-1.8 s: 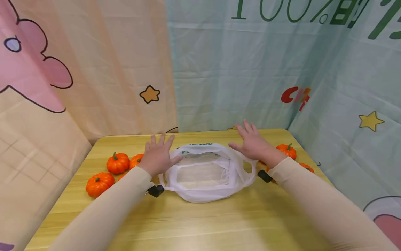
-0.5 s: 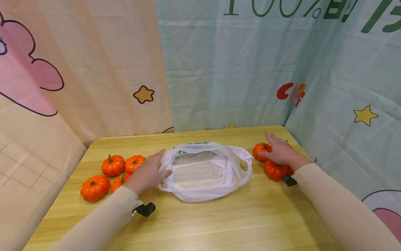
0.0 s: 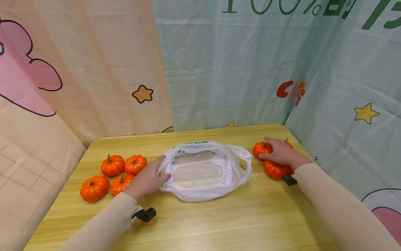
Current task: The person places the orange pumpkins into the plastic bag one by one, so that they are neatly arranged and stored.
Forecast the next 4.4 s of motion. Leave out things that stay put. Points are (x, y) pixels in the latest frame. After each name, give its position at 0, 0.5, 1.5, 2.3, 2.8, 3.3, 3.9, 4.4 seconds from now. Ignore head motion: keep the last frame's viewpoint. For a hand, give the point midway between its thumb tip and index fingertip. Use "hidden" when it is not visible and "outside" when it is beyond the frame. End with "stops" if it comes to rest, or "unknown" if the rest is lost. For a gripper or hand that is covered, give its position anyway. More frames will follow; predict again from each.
small orange pumpkin: (262, 151) (261, 150) (260, 139) (250, 130) (236, 130) (216, 139) (193, 152) (185, 160)
right hand: (262, 147) (261, 150) (260, 138) (249, 129) (235, 129) (214, 139) (191, 152) (183, 160)

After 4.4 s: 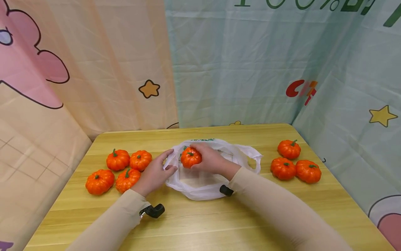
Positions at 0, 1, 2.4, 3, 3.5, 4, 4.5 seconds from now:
right hand: (189, 157) (185, 160) (185, 161) (189, 161) (224, 141) (277, 136) (298, 153)

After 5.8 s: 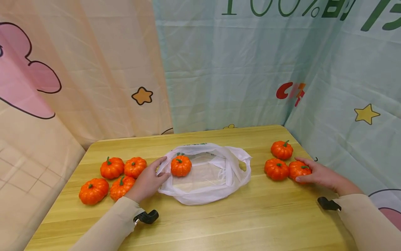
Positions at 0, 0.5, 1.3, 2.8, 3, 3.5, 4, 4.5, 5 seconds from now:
small orange pumpkin: (300, 171) (300, 171) (302, 165) (263, 136) (253, 134) (223, 144) (206, 156) (202, 160) (201, 161)
right hand: (295, 168) (296, 170) (298, 164) (260, 135) (250, 134) (219, 145) (203, 156) (199, 160) (197, 162)

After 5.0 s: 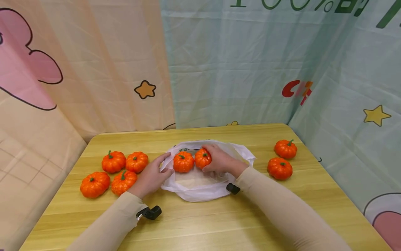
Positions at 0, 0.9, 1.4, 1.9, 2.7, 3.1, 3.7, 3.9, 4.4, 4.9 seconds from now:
right hand: (200, 159) (199, 160) (201, 159) (213, 146) (259, 151) (270, 158) (276, 165) (276, 167) stops

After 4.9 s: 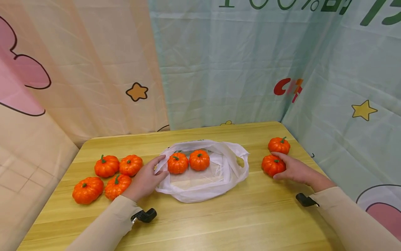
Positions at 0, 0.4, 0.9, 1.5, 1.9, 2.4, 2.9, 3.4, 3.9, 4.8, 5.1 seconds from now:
small orange pumpkin: (273, 165) (273, 165) (273, 164) (272, 152) (268, 144) (251, 137) (223, 143) (217, 153) (220, 155) stops
right hand: (272, 166) (271, 166) (271, 164) (270, 152) (266, 144) (249, 137) (222, 144) (214, 153) (218, 155) stops

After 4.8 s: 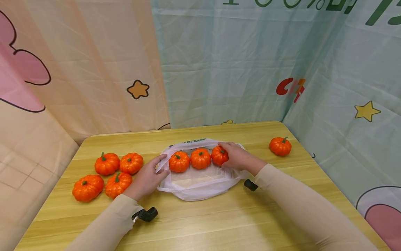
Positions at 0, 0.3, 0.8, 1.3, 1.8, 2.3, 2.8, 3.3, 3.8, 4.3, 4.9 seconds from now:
right hand: (219, 155) (219, 154) (220, 154) (230, 141) (262, 131) (278, 135) (282, 140) (280, 143) stops

